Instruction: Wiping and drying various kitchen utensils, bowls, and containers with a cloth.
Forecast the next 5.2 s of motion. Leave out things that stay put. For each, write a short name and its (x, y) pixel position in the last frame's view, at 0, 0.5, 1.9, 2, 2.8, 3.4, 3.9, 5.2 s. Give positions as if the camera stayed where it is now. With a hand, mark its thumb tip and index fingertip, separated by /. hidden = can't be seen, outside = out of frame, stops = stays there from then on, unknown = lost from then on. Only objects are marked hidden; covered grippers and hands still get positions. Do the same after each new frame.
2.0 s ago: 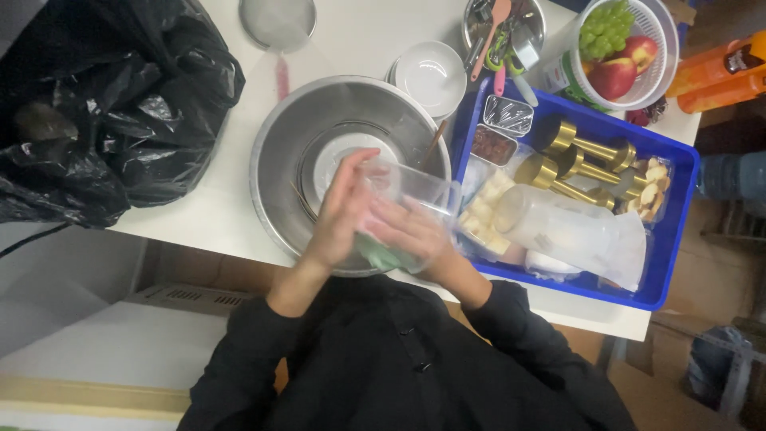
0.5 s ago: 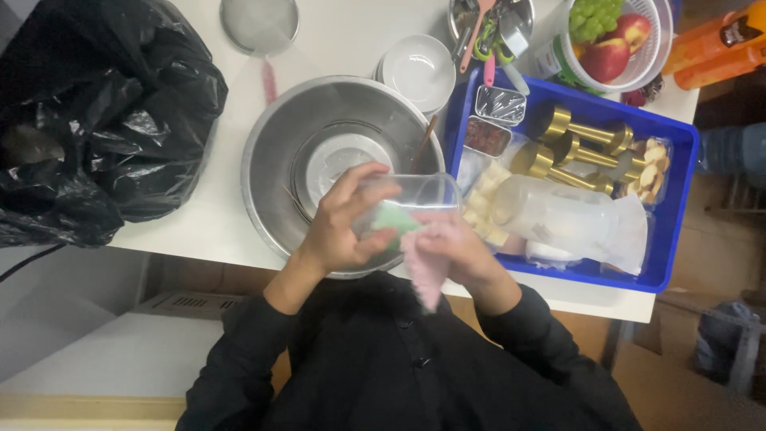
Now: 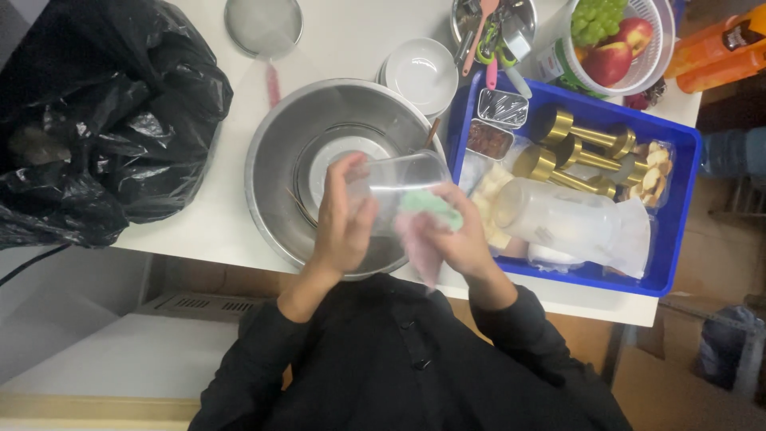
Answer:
pink and green cloth: (423, 233) (429, 247) (465, 65) (460, 10) (385, 6) outside outside (469, 101)
clear plastic container: (399, 192) (410, 196) outside outside outside outside stops
mesh strainer with red handle: (263, 23) (263, 23) (263, 23) (263, 23) (263, 7) outside outside outside
left hand: (386, 212)/(364, 157) (398, 243)/(393, 190) (350, 153)/(351, 140) (344, 157)/(346, 153) (271, 70)/(256, 62) outside (285, 4)/outside (431, 119)/(420, 110)
right hand: (427, 210)/(426, 198) (428, 232)/(425, 221) (460, 32)/(471, 10) outside outside outside outside (487, 89)/(480, 69)

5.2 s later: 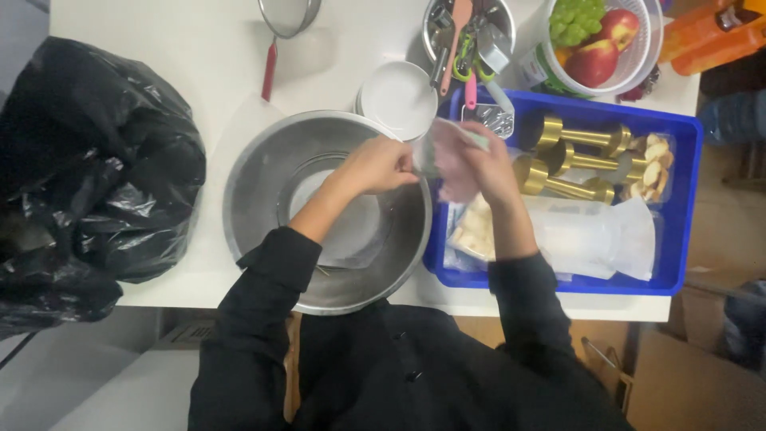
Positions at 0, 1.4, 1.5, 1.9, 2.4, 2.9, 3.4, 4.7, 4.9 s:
pink and green cloth: (450, 158) (495, 150) (500, 130) outside (369, 12) outside (454, 205) (265, 241) (258, 219)
small clear plastic cup: outside outside outside outside (345, 7) (312, 60) (311, 87) stops
thin wooden utensil: hidden (394, 56) (404, 33) (438, 71) (438, 71) (438, 71) (438, 71) hidden hidden
clear plastic sheet: (361, 190) (361, 190) (361, 190) (361, 190) (361, 190) (361, 190) (348, 247) (292, 240) (290, 241)
left hand: (413, 181)/(401, 171) (373, 55)/(364, 58) (390, 40)/(382, 41) (405, 67)/(399, 44) (352, 32)/outside (329, 67)/(303, 30) (349, 240)/(328, 232) (277, 244)/(280, 245) (276, 244)/(279, 246)
right hand: (467, 146)/(459, 124) (500, 130)/(496, 131) (498, 106)/(496, 101) outside (357, 6)/(355, 12) outside (474, 195)/(464, 179) (281, 251)/(262, 225) (272, 231)/(238, 205)

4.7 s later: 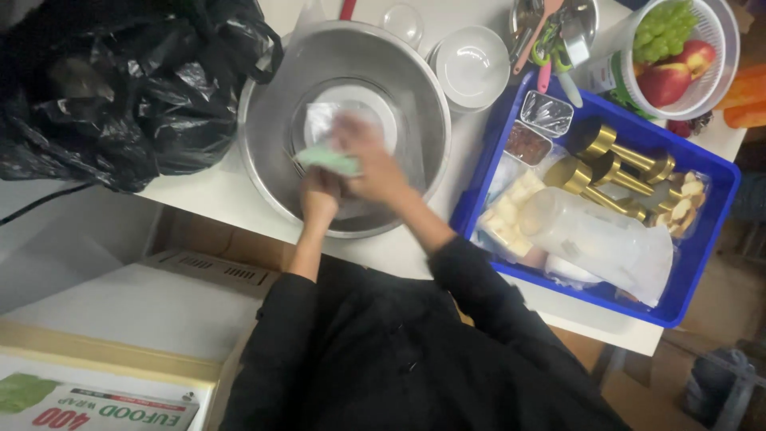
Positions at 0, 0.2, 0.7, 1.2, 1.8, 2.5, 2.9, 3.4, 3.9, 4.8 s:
pink and green cloth: (335, 148) (326, 131) (323, 136) (468, 167) (437, 261) (426, 268) (379, 287) (403, 299) (404, 338) (456, 331)
clear plastic sheet: (353, 162) (353, 166) (324, 154) (320, 198) (344, 307) (387, 295) (388, 277) (404, 271) (410, 276) (384, 316)
left hand: (330, 166)/(332, 169) (328, 166)/(329, 171) (306, 158)/(310, 155) (259, 211)/(267, 207) (314, 313)/(320, 311) (369, 290)/(369, 290) (376, 281)/(374, 274) (384, 274)/(385, 276) (389, 288)/(387, 286) (380, 353)/(377, 344)
right hand: (345, 165)/(340, 130) (334, 148)/(314, 109) (343, 149)/(322, 116) (463, 173)/(472, 150) (437, 275)/(443, 252) (421, 283)/(430, 259) (388, 301)/(389, 284) (410, 306)/(419, 289) (418, 342)/(408, 325) (464, 331)/(451, 321)

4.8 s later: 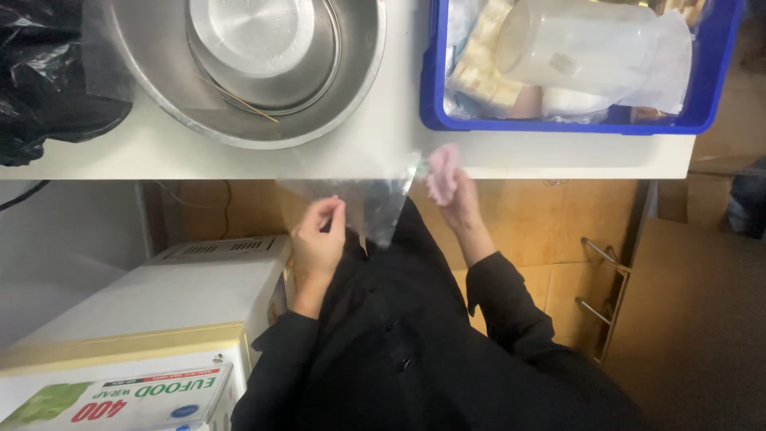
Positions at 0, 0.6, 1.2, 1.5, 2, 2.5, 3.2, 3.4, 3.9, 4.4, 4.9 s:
pink and green cloth: (440, 174) (293, 176) (305, 41) (234, 132) (203, 120) (237, 93) (256, 41) (292, 38) outside outside outside
clear plastic sheet: (359, 198) (287, 183) (270, 135) (224, 164) (175, 127) (208, 124) (220, 112) (239, 135) (314, 61) (330, 7) outside
left hand: (342, 208)/(333, 197) (257, 156)/(295, 118) (230, 99)/(283, 61) (222, 77)/(282, 35) (142, 6)/outside outside outside outside/(184, 13) (265, 85)/(272, 50) outside outside
right hand: (448, 168)/(431, 166) (304, 201)/(290, 168) (311, 89)/(285, 56) (263, 153)/(220, 127) (232, 141)/(188, 122) (252, 109)/(230, 76) (238, 85)/(243, 16) (268, 69)/(277, 13) outside outside outside

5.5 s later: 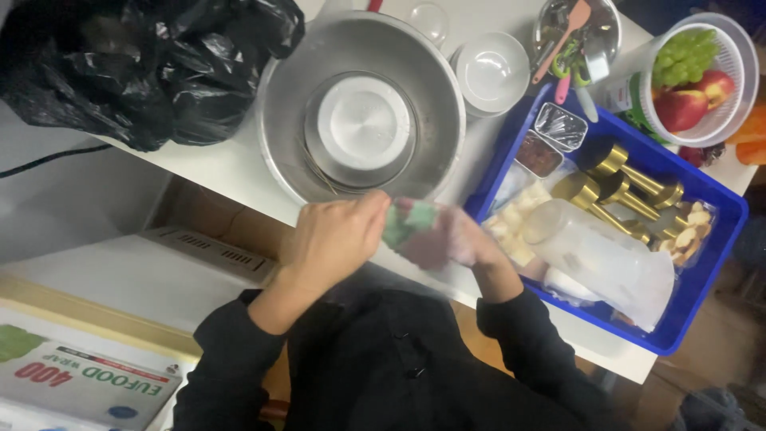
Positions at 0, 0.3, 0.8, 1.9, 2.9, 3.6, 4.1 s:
pink and green cloth: (421, 232) (406, 216) (387, 215) (445, 186) (417, 108) (461, 92) (449, 7)
clear plastic sheet: (389, 245) (326, 220) (279, 204) (253, 42) (268, 0) outside outside
clear plastic sheet: (287, 66) (287, 66) (287, 66) hidden (349, 121) (312, 39) outside
left hand: (383, 207)/(380, 209) (333, 182)/(327, 190) (305, 110)/(312, 113) (191, 12)/(185, 3) (256, 17)/(262, 15) outside outside
right hand: (427, 219)/(407, 202) (403, 226)/(397, 195) (384, 216)/(379, 198) (452, 178)/(445, 169) (432, 134)/(416, 82) (454, 86)/(445, 64) (438, 3)/outside

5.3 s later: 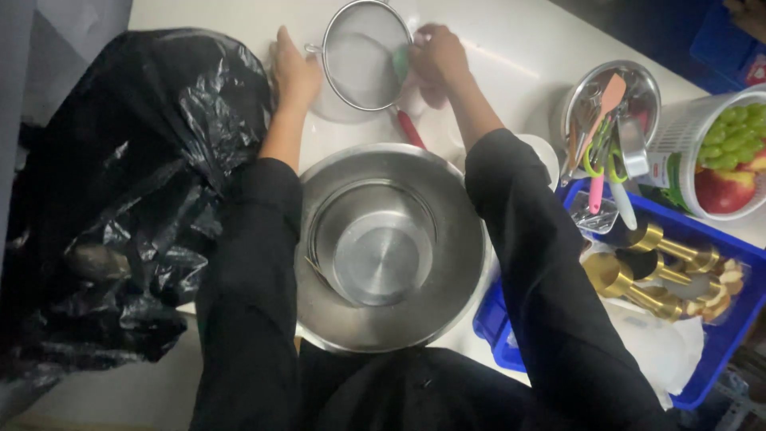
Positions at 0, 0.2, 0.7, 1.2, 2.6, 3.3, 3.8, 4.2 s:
pink and green cloth: (419, 72) (443, 63) (431, 293) (433, 317) (401, 402) (420, 337) (416, 355) (412, 374)
clear plastic container: (353, 79) (355, 95) (355, 95) (355, 95) hidden hidden hidden hidden
mesh strainer with red handle: (367, 55) (360, 73) stops
small steel bowl: (375, 243) (375, 243) (374, 249) (382, 236) (403, 284) (378, 240) (377, 245) (368, 241)
left hand: (313, 57)/(289, 32) (310, 100)/(285, 75) (319, 266)/(313, 249) (309, 268)/(314, 255) (335, 390)/(361, 379) (344, 380)/(361, 334) (305, 352)/(322, 305) (281, 360)/(307, 305)
right hand: (417, 46)/(421, 33) (436, 52)/(452, 33) (435, 267)/(436, 251) (447, 296)/(459, 262) (398, 422)/(386, 411) (436, 319)/(415, 320) (404, 403)/(397, 389) (413, 404)/(405, 399)

